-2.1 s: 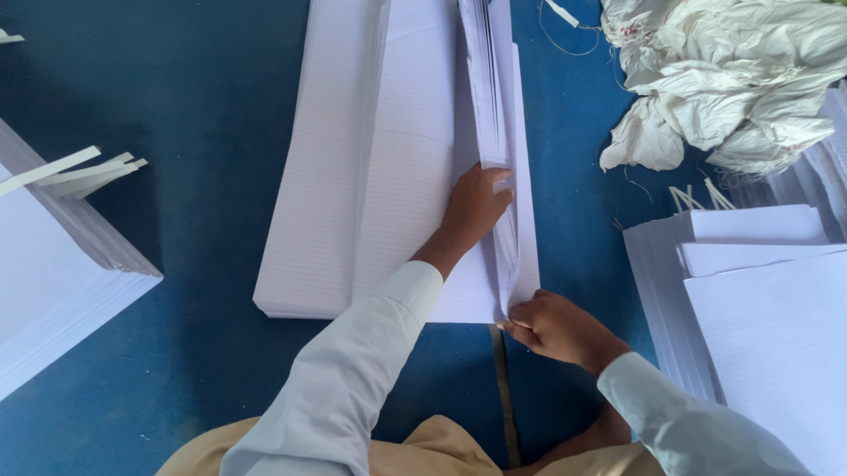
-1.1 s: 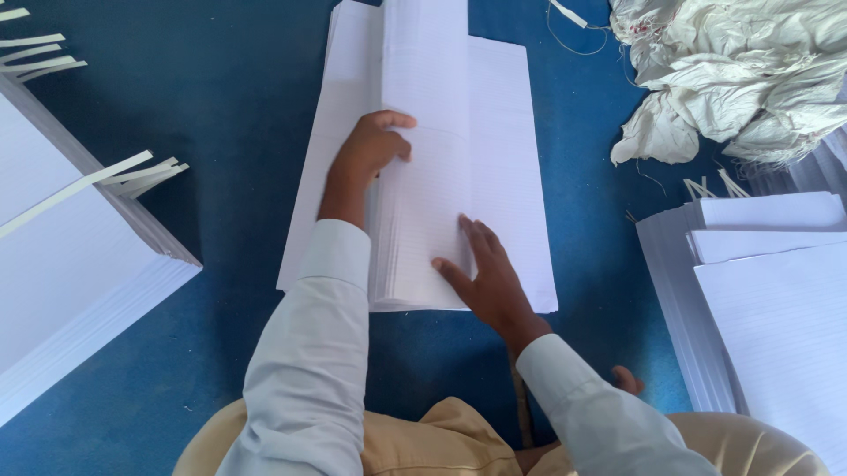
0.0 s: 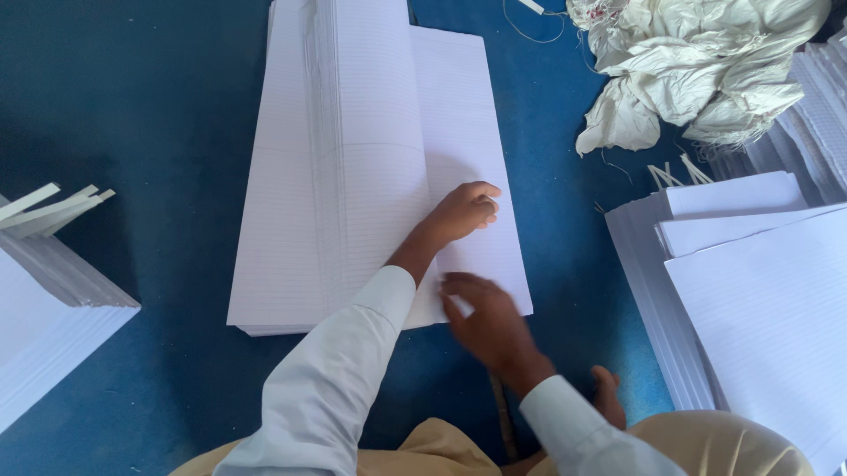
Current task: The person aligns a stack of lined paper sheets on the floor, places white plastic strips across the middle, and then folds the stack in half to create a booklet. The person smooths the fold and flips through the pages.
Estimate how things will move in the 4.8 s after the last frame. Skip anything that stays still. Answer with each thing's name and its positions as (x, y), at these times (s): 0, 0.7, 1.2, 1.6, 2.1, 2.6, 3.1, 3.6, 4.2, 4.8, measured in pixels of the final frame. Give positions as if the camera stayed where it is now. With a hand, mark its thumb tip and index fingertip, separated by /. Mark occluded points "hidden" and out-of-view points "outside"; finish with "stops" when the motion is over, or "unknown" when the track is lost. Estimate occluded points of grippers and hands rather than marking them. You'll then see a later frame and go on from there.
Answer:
left hand: (489, 206)/(498, 195) (491, 192)/(484, 178) (491, 191)/(481, 178) (488, 186)/(476, 176) (469, 178)/(461, 169) (461, 163)/(460, 166) (456, 161)/(463, 166) (481, 175)/(455, 166) (477, 178)/(463, 166) (479, 170)/(476, 165)
right hand: (447, 297)/(446, 277) (514, 288)/(525, 292) (525, 286)/(532, 308) (518, 283)/(530, 315) (477, 311)/(497, 319) (489, 321)/(491, 319) (489, 323)/(507, 327) stops

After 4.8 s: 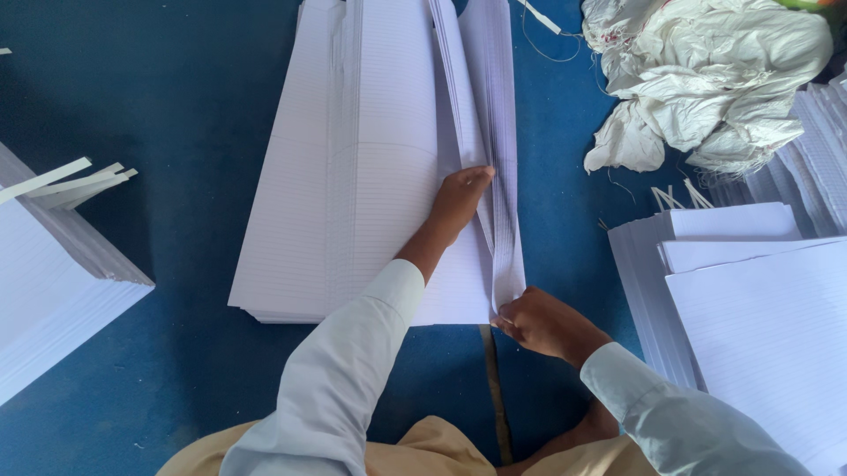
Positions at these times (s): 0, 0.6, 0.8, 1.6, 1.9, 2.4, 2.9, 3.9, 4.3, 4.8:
left hand: (493, 173)/(489, 168) (494, 183)/(483, 170) (491, 182)/(483, 168) (500, 182)/(486, 167) (498, 183)/(486, 167) (491, 182)/(482, 167) (487, 191)/(475, 145) (500, 183)/(483, 159) (481, 190)/(484, 150) (503, 185)/(488, 165)

